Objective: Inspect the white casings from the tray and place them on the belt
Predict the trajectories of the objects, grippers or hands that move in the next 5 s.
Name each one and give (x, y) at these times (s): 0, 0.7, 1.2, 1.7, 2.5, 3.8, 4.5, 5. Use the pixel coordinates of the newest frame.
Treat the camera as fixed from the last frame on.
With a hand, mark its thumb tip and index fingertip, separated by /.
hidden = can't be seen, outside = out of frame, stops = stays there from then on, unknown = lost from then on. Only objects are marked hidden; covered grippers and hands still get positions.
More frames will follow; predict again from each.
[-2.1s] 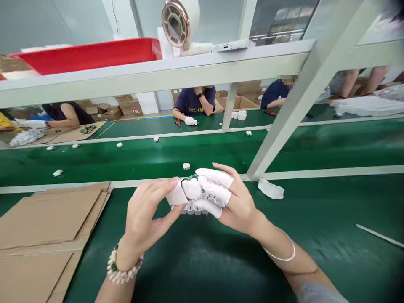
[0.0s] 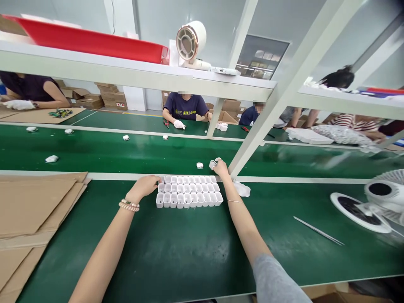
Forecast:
white plastic casing: (213, 165) (257, 163) stops
white plastic casing: (162, 180) (169, 169) (184, 169) (184, 177) (178, 182) (179, 179) stops
white-padded circuit module: (199, 165) (210, 167) (200, 156) (203, 175) (192, 185) (185, 178) stops
left hand: (157, 183)/(160, 185) (163, 172)/(156, 172) (168, 177)/(163, 163) (173, 189)/(175, 168) (175, 193)/(184, 174) (180, 190)/(183, 175) (180, 188)/(181, 174) (180, 188)/(185, 178)
right hand: (215, 166)/(217, 161) (207, 169)/(208, 167) (198, 163)/(199, 154) (201, 188)/(203, 165) (192, 196)/(192, 174) (186, 210)/(188, 174) (187, 198)/(190, 180) (183, 205)/(187, 187)

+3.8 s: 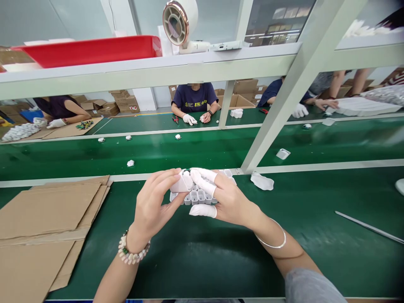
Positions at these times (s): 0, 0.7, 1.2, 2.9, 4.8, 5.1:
white plastic casing: (180, 183) (184, 181) (183, 181) (238, 150) hidden (270, 160)
white-padded circuit module: (131, 163) (131, 163) (131, 163) (131, 163) hidden (244, 181)
right hand: (192, 213)/(190, 176) (193, 201)/(193, 182) (190, 208)/(192, 189) (225, 143)/(214, 135) unknown

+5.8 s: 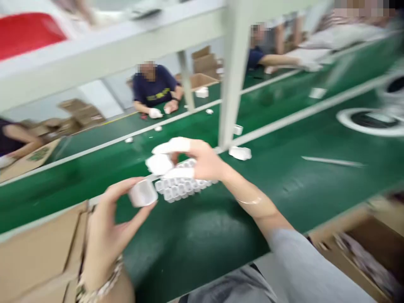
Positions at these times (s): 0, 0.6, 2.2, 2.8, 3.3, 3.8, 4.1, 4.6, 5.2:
white plastic casing: (143, 193) (124, 200) (165, 152) (195, 145) (215, 140) stops
white-padded circuit module: (159, 163) (111, 198) hidden hidden hidden hidden hidden hidden hidden
left hand: (148, 205)/(136, 184) (140, 204)/(127, 187) (145, 194)/(128, 172) unknown
right hand: (164, 171)/(152, 152) (156, 197)/(136, 180) (167, 153)/(166, 152) (194, 140)/(199, 134) (213, 153)/(215, 154) (252, 137)/(247, 140) (246, 142)/(240, 148) (249, 140)/(243, 146) (243, 150)/(243, 150)

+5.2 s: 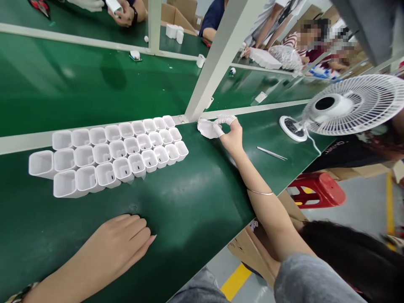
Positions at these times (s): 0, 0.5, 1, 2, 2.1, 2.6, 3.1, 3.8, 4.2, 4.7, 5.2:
right hand: (216, 126)/(216, 125) (215, 125)/(216, 124) (216, 124)/(217, 124) (211, 124)/(214, 124) (211, 123)/(214, 124) (214, 125)/(218, 117) (213, 125)/(215, 120) stops

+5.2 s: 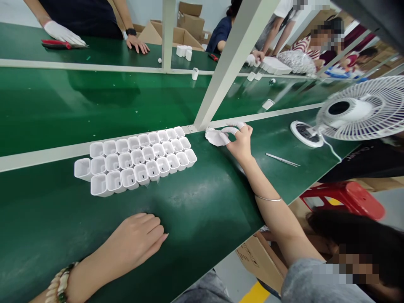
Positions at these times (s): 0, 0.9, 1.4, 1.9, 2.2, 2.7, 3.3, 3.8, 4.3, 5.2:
white plastic casing: (83, 169) (83, 169) (83, 169) (83, 169) (83, 169) (83, 169) (83, 169) (83, 169) (83, 169) (62, 189)
white-padded circuit module: hidden hidden hidden hidden hidden hidden outside outside outside (35, 135)
left hand: (165, 233)/(156, 242) (165, 234)/(156, 242) (166, 233)/(156, 242) (165, 234)/(155, 243) (165, 235)/(155, 243) (165, 235)/(154, 244) (165, 234)/(156, 241) (165, 234)/(155, 242) (155, 226)/(142, 235) (73, 195)/(55, 183)
right hand: (222, 133)/(222, 132) (221, 133)/(223, 132) (221, 133)/(222, 133) (221, 132)/(223, 132) (223, 132)/(224, 130) (221, 134)/(222, 132) (221, 133)/(222, 131) (222, 132)/(223, 130) (240, 129)/(237, 123) (73, 136)/(62, 128)

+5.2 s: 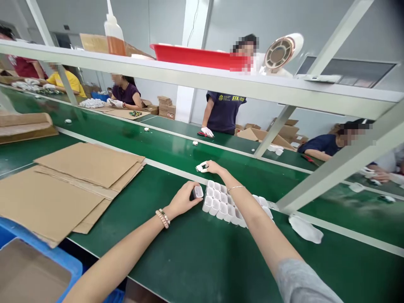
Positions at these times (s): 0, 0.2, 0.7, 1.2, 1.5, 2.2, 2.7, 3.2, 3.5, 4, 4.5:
white plastic casing: (198, 193) (197, 190) (201, 197) (199, 201) (199, 202) (198, 202) (199, 203) (198, 203) (198, 202) (202, 197) (200, 198)
white-padded circuit module: (202, 167) (211, 169) (228, 191) (223, 195) (221, 194) (218, 190) (218, 191) (217, 191) (217, 191) (214, 189) (212, 191)
left hand: (202, 198)/(201, 189) (200, 194)/(198, 185) (200, 189)/(207, 194) (198, 187)/(205, 199) (198, 188)/(204, 199) (198, 188)/(204, 199) (199, 188)/(204, 199) (199, 189)/(205, 200) (198, 188)/(205, 198) (198, 188)/(207, 192) (198, 190)/(206, 195)
right hand: (202, 172)/(200, 167) (208, 174)/(208, 168) (226, 202)/(223, 188) (222, 207)/(221, 193) (221, 208)/(220, 193) (220, 208)/(219, 191) (221, 210)/(219, 194) (221, 209)/(217, 192) (219, 210)/(216, 191) (219, 209)/(215, 194) (215, 217)/(218, 217)

